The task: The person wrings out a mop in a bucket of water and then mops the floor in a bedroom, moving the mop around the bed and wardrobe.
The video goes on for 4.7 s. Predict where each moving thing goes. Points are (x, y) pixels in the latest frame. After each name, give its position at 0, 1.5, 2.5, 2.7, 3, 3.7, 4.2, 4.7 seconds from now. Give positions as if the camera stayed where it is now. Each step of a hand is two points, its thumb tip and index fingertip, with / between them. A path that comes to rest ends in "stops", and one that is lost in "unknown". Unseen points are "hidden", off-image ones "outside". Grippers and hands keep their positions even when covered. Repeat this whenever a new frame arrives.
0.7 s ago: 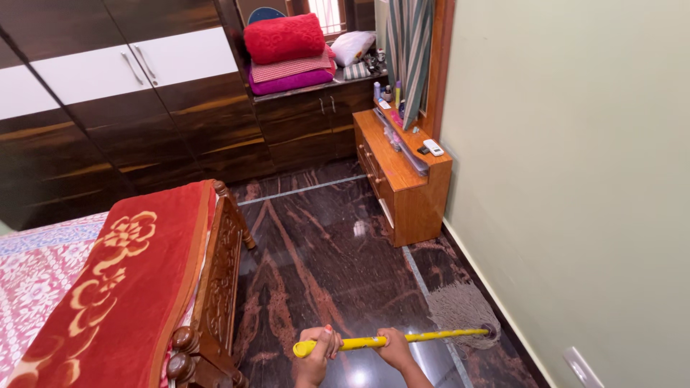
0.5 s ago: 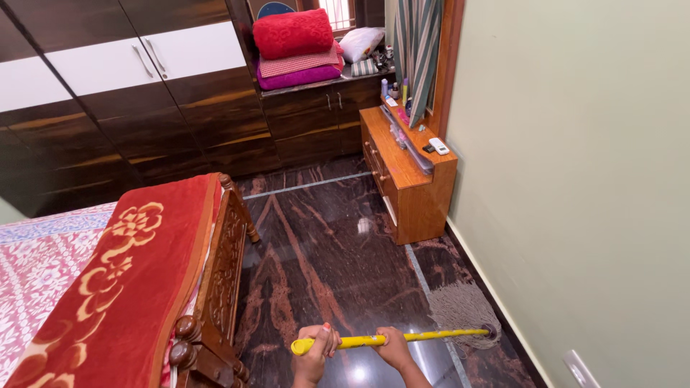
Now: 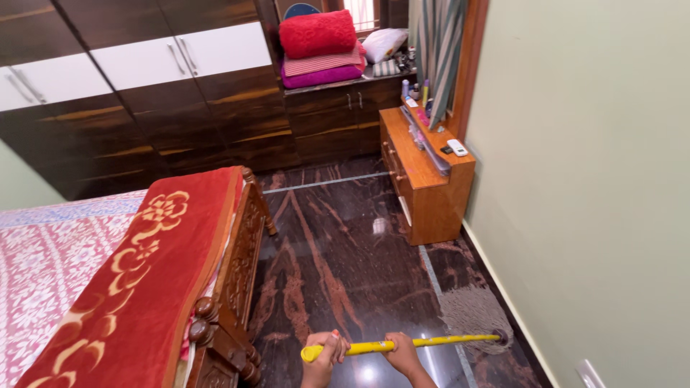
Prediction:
yellow-handled grey string mop: (440, 341) (245, 342) (250, 352) (265, 333) (267, 339) (291, 333) (301, 339) (322, 344)
left hand: (333, 332)/(331, 359) outside outside outside outside (227, 376)/outside (235, 379)/outside (242, 380)/outside
right hand: (377, 342)/(387, 342) outside outside (230, 375)/(245, 371) (224, 379)/(242, 376) (243, 366)/(260, 368) (245, 369)/(267, 374) (264, 367)/(282, 374)

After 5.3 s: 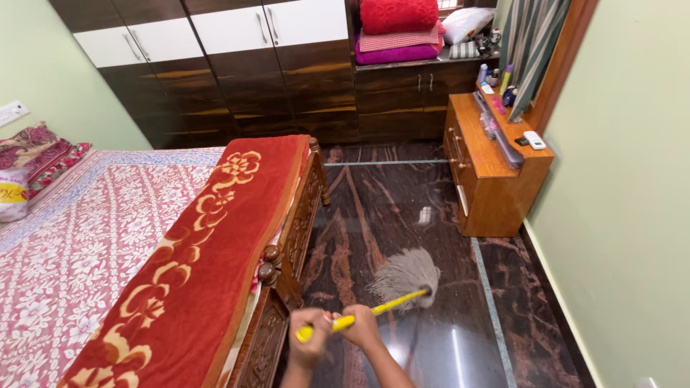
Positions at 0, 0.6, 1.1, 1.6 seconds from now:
yellow-handled grey string mop: (391, 305) (420, 318) (434, 330) (461, 342)
left hand: (326, 316)/(326, 328) (338, 321)/(342, 347) (348, 311)/(345, 336) (363, 317)/(360, 346)
right hand: (334, 316)/(349, 324) (359, 323)/(372, 332) (365, 318)/(378, 332) (391, 325)/(405, 338)

